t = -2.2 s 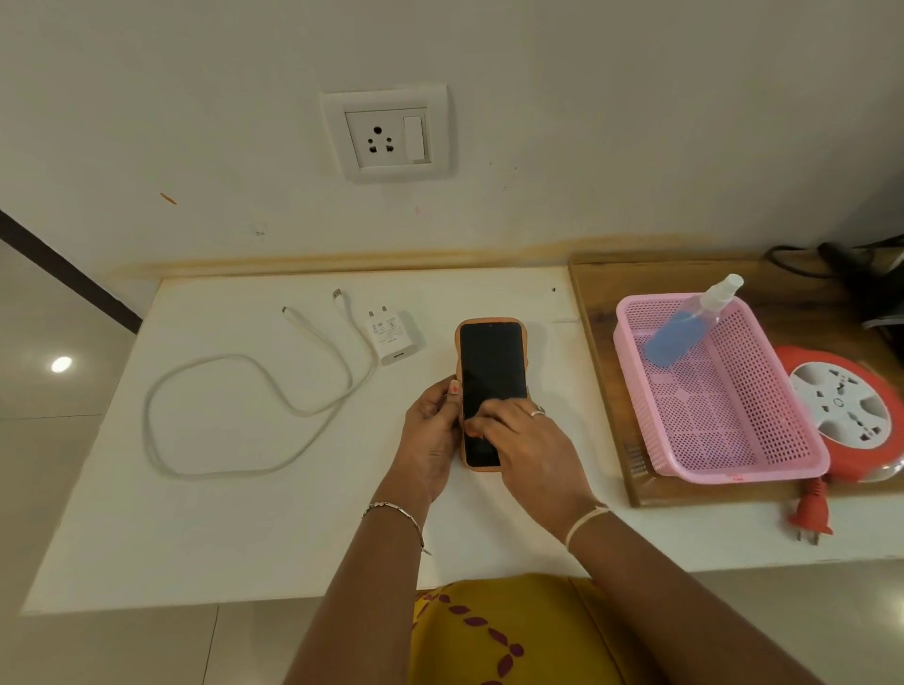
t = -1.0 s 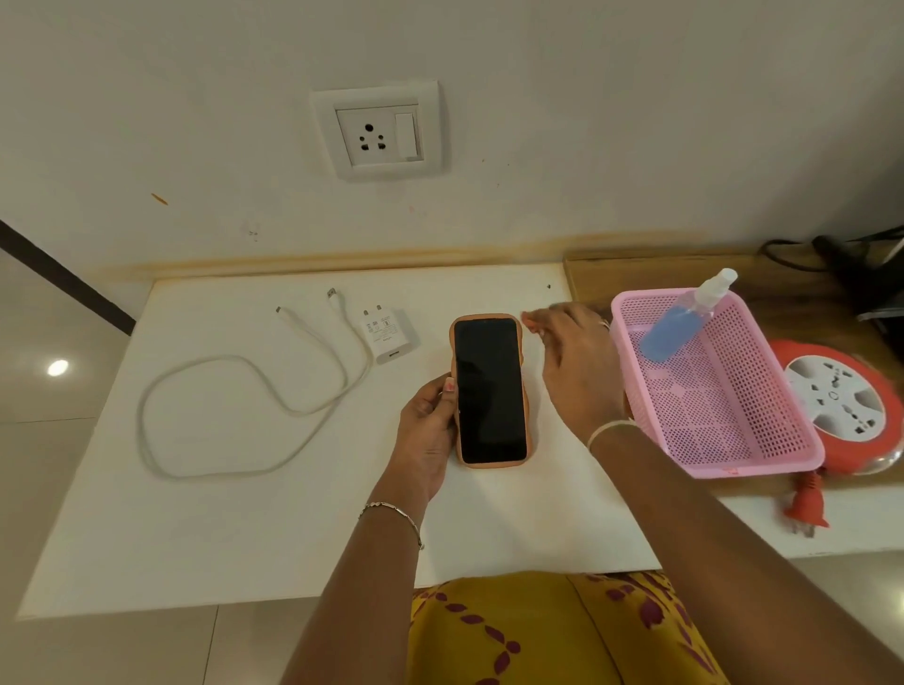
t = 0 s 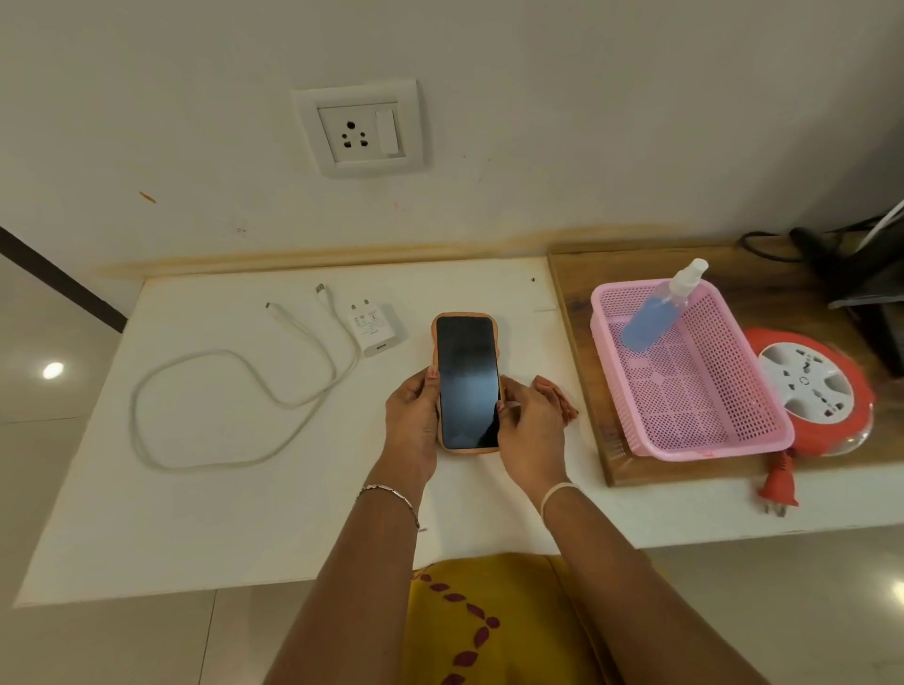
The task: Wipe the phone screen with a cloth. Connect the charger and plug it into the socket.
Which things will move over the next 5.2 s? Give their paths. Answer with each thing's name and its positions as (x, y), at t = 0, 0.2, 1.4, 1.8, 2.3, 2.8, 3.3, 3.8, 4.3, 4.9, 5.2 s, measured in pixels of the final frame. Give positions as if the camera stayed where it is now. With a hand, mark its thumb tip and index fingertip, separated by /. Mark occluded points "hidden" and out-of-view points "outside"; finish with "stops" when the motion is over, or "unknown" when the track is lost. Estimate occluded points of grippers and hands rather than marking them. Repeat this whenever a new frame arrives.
smartphone in orange case: (468, 381) (465, 385) (463, 395) (448, 387) stops
white charger adapter: (371, 328) (371, 328) (371, 328) (371, 328) (365, 317) (382, 307) (387, 328) (389, 334) (407, 368) (399, 378) (400, 380)
white charging cable: (133, 415) (133, 415) (133, 415) (133, 415) (133, 415) (120, 428) (120, 424) (99, 427) (87, 452) (97, 460) (100, 458)
left hand: (433, 368)/(450, 368) (429, 373)/(448, 376) (448, 393)/(424, 371) (354, 371)/(353, 355) (302, 345)/(303, 330) (331, 323)/(323, 325) (332, 322)/(328, 333) (330, 365)/(336, 336) (344, 382)/(355, 382) (368, 398)/(372, 402) (368, 400)/(374, 407)
right hand: (506, 400)/(494, 382) (501, 400)/(498, 378) (505, 399)/(503, 388) (435, 334)/(445, 314) (351, 322)/(379, 291) (362, 307)/(402, 288) (378, 302)/(389, 313) (384, 305)/(391, 323) (407, 340)/(402, 350) (408, 350)/(404, 360) (403, 352)/(410, 358)

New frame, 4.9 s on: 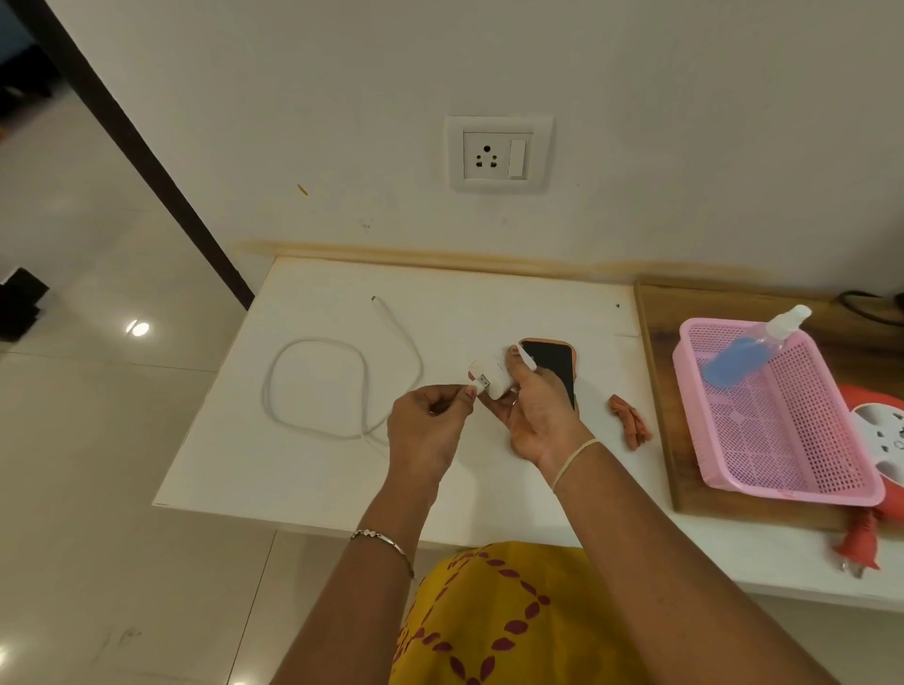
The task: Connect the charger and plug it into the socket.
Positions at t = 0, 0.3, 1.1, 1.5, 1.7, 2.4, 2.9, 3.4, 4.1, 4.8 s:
white charger adapter: (493, 373) (493, 375) (494, 380) (494, 372) (491, 370) (487, 364) (472, 300) (483, 192) (480, 191) (484, 182)
white charging cable: (264, 391) (265, 391) (267, 391) (267, 390) (267, 390) (268, 392) (258, 398) (276, 328) (274, 347) (274, 355)
left hand: (470, 384)/(471, 389) (469, 386)/(471, 394) (484, 398)/(474, 388) (472, 385)/(475, 399) (467, 380)/(478, 405) (461, 373)/(474, 397) (454, 320)/(471, 339) (471, 231)/(485, 234) (478, 227)/(486, 232) (482, 206)/(492, 215)
right hand: (507, 349)/(498, 358) (502, 350)/(501, 358) (502, 356)/(506, 364) (508, 348)/(508, 358) (502, 344)/(502, 354) (485, 347)/(494, 350) (464, 291)/(460, 299) (479, 186)/(469, 198) (477, 185)/(472, 195) (480, 174)/(482, 186)

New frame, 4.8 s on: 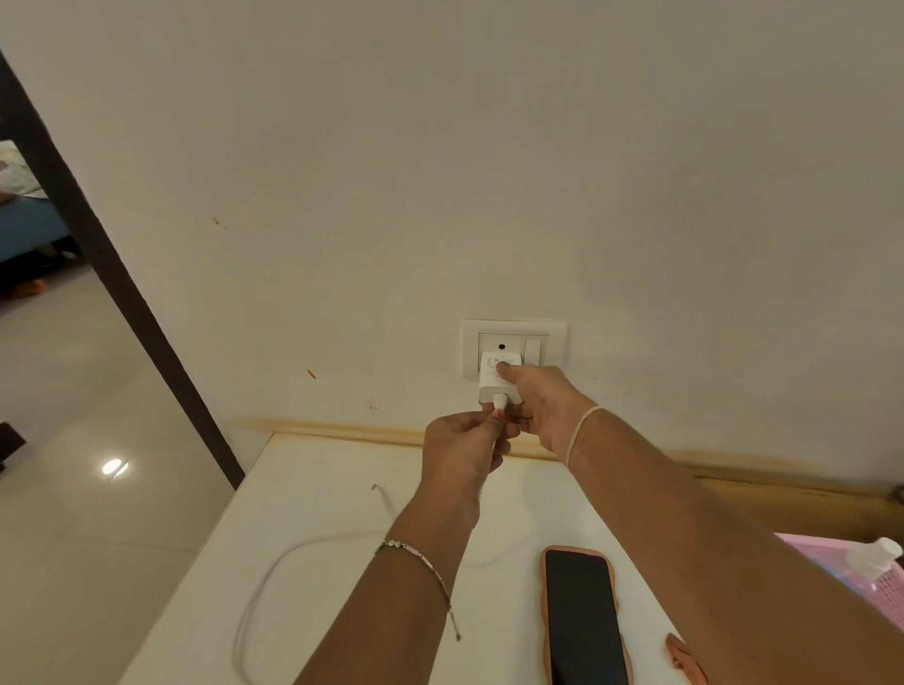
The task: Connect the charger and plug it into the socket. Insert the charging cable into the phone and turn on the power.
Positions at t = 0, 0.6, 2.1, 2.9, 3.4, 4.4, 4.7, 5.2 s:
smartphone in orange case: (585, 624) (585, 624) (585, 624) (585, 624) (585, 624) (586, 645) (574, 637) (566, 601)
white charging cable: (244, 614) (245, 625) (235, 646) outside outside outside outside outside
left hand: (501, 411)/(512, 421) (500, 412)/(506, 425) (406, 669)/(393, 630) outside (506, 631)/(502, 598) (537, 674)/(543, 672) (516, 668)/(528, 663) outside
right hand: (496, 370)/(496, 379) (491, 376)/(488, 400) (454, 609)/(452, 587) (485, 650)/(471, 645) outside (613, 684)/(617, 650) (614, 653)/(607, 638) (589, 616)/(582, 607)

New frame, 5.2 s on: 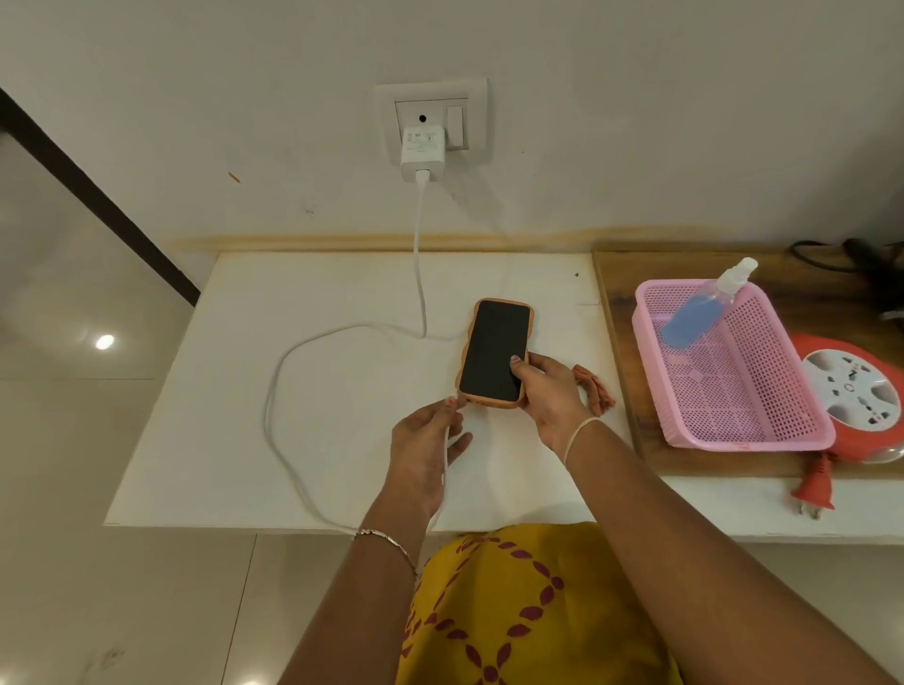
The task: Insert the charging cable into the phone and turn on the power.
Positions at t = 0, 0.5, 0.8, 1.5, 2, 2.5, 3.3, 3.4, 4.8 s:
white charging cable: (266, 424) (269, 427) (269, 426) (272, 427) (272, 426) (278, 428) stops
left hand: (453, 404)/(467, 403) (479, 406)/(481, 414) (479, 406)/(484, 414) (482, 408)/(486, 418) (483, 410)/(485, 418) (497, 427)/(501, 426) (504, 433)/(492, 424) (502, 432)/(492, 424) (468, 405)/(454, 373)
right hand: (512, 359)/(510, 356) (511, 357)/(510, 354) (510, 360)/(511, 356) (502, 361)/(513, 355) (498, 365)/(511, 357) (527, 371)/(511, 368) (531, 379)/(534, 376) (532, 380)/(535, 375) (484, 198)/(455, 123)

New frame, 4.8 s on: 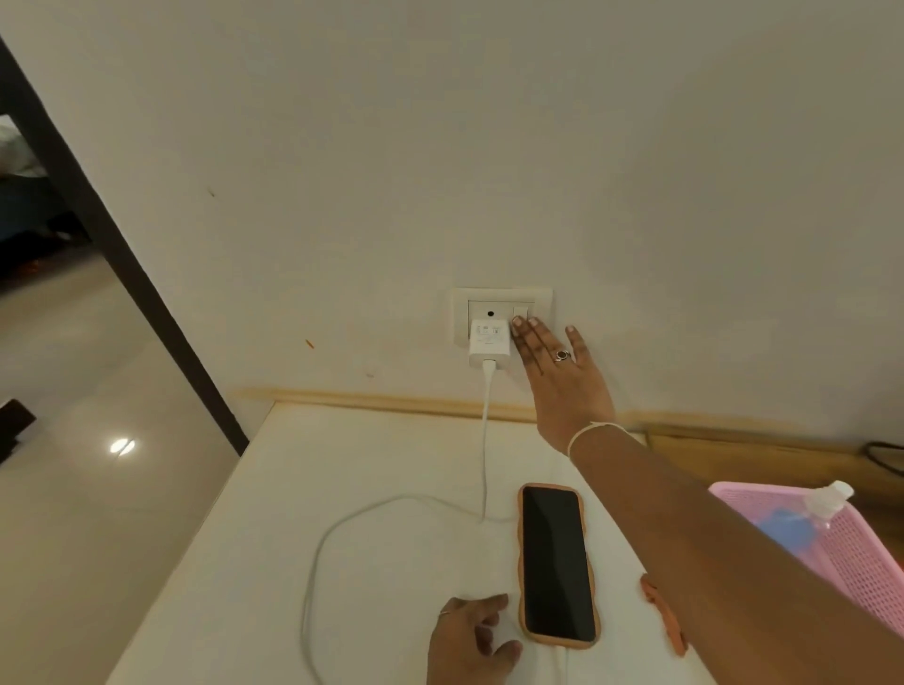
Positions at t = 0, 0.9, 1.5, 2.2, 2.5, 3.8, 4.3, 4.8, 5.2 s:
left hand: (523, 622)/(505, 572) (524, 615)/(503, 572) (528, 612)/(505, 575) (532, 587)/(547, 581) (559, 600)/(556, 586) (533, 619)/(531, 577) stops
right hand: (544, 385)/(522, 322) (536, 390)/(515, 329) (559, 431)/(555, 370) (601, 596)/(600, 567) (600, 594)/(593, 578) (598, 606)/(603, 580) stops

